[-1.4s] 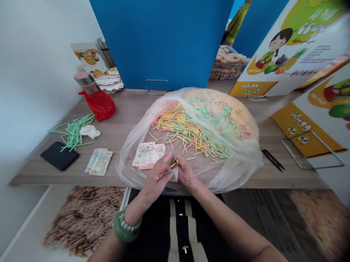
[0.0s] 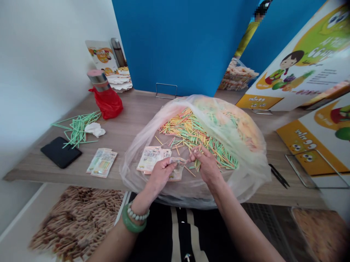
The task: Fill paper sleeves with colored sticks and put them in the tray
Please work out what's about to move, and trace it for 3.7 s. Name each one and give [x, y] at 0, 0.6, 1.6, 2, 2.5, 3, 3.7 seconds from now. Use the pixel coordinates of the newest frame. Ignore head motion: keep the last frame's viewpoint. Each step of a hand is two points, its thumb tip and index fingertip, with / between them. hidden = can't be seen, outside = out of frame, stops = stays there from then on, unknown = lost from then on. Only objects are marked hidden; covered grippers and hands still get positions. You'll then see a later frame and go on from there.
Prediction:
printed paper sleeve: [176, 168] [176, 169] [174, 168] [172, 164] [104, 159] [100, 158] [100, 158]
bunch of yellow, orange and green sticks: [197, 163] [189, 156] [181, 161] hidden hidden hidden hidden
left hand: [178, 164]/[179, 166] [183, 168]/[172, 174] [176, 162]/[178, 165] [171, 165]/[174, 165] [107, 154]/[111, 159] [141, 157]/[141, 161] [145, 156]/[145, 160]
right hand: [196, 150]/[195, 151] [196, 142]/[196, 146] [195, 149]/[186, 147] [176, 165]/[178, 174] [165, 160]/[167, 167] [160, 159]/[162, 158] [174, 151]/[174, 153]

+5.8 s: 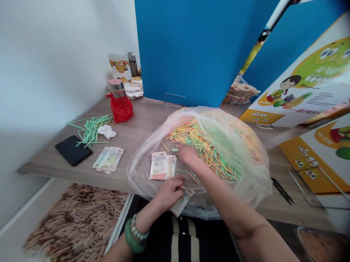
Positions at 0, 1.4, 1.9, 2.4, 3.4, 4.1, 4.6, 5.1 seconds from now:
printed paper sleeve: [182, 201] [182, 192] [194, 190] [179, 182] [181, 183] [179, 184] [182, 181] [179, 171]
bunch of mostly green sticks: hidden [188, 171] hidden hidden [192, 174] [196, 164] [187, 170] [179, 174]
left hand: [179, 193]/[179, 195] [181, 184]/[183, 186] [189, 180]/[190, 183] [179, 177]/[177, 172] [183, 176]/[183, 182] [187, 177]/[175, 182] [185, 175]/[182, 180] [177, 169]/[179, 170]
right hand: [181, 153]/[179, 152] [185, 175]/[184, 177] unknown

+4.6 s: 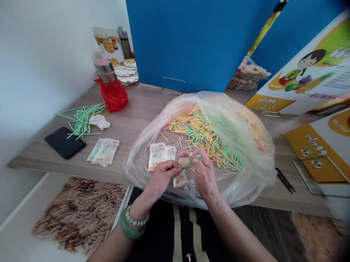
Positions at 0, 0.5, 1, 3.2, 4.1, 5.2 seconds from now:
printed paper sleeve: [181, 175] [178, 164] [132, 159] [113, 153] stops
printed paper sleeve: [156, 156] [156, 156] [156, 156] [163, 173] [196, 182] [189, 171]
bunch of mostly green sticks: [187, 163] [179, 167] hidden hidden hidden hidden
bunch of mostly yellow and orange sticks: hidden hidden hidden [196, 126] hidden [202, 172]
left hand: [185, 168]/[182, 173] [176, 162]/[178, 162] [131, 156]/[135, 156] [167, 169]/[167, 164] [189, 184]/[194, 186] [189, 166]/[187, 165]
right hand: [190, 153]/[187, 159] [184, 166]/[179, 161] [166, 170]/[166, 170] [193, 127]/[189, 130] [180, 169]/[178, 168] [203, 160]/[200, 162]

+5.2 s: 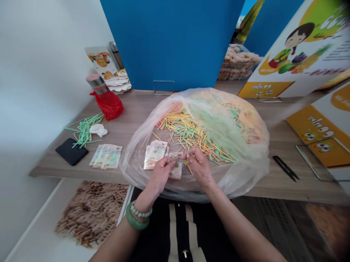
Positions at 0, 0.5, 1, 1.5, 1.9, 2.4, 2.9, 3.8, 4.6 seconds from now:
printed paper sleeve: [176, 167] [183, 169] [173, 168] [164, 177] [162, 174] [168, 158] [139, 166] [111, 157] [111, 157]
printed paper sleeve: hidden hidden hidden hidden hidden hidden hidden [153, 155] [180, 179]
bunch of mostly yellow and orange sticks: [189, 166] [189, 173] [183, 173] [169, 156] [164, 166] [170, 152] hidden hidden hidden
left hand: [177, 162]/[177, 162] [182, 164]/[184, 170] [171, 166]/[168, 172] [168, 171]/[162, 176] [167, 168]/[164, 174] [168, 154]/[172, 152] [138, 159]/[141, 160] [152, 154]/[150, 149] [184, 177]/[186, 179]
right hand: [189, 155]/[187, 157] [184, 164]/[183, 165] [176, 164]/[174, 163] [174, 144]/[173, 147] [162, 158]/[162, 162] [175, 155]/[174, 156] [152, 166]/[153, 169] [161, 154]/[159, 155] [209, 151]/[212, 146]

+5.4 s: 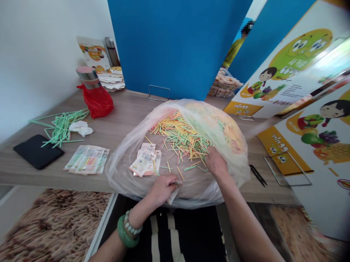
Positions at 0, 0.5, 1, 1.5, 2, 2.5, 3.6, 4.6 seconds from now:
printed paper sleeve: [173, 192] [168, 179] [168, 164] [105, 138] [174, 173] [165, 170] [181, 173] [164, 177]
bunch of mixed colored sticks: hidden [185, 155] [174, 167] [175, 157] [177, 156] [179, 155] hidden [182, 165]
left hand: [177, 186]/[179, 188] [169, 177]/[172, 176] [169, 160]/[170, 159] [107, 135]/[106, 133] [174, 171]/[177, 176] [165, 168]/[167, 169] [179, 172]/[182, 177] [167, 169]/[165, 171]
right hand: [206, 154]/[203, 152] [186, 158]/[181, 157] [169, 167]/[165, 166] [172, 163]/[170, 160] [169, 169]/[165, 165] [181, 158]/[177, 160] [175, 167]/[175, 166] [180, 157]/[179, 159]

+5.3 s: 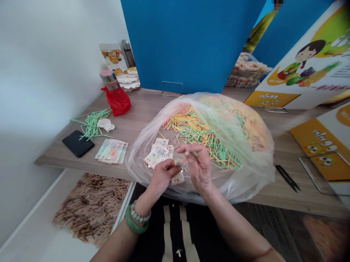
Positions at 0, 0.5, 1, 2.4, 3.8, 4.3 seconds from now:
printed paper sleeve: [178, 173] [173, 172] [172, 161] [115, 153] stops
printed paper sleeve: hidden hidden hidden [158, 160] [180, 168] [171, 165]
bunch of mixed colored sticks: [189, 156] [177, 160] hidden hidden hidden hidden
left hand: [184, 167]/[174, 172] [183, 164]/[183, 168] [174, 161]/[176, 159] unknown
right hand: [189, 153]/[187, 153] [178, 155]/[179, 159] [179, 160]/[180, 163] [163, 153]/[165, 159] unknown

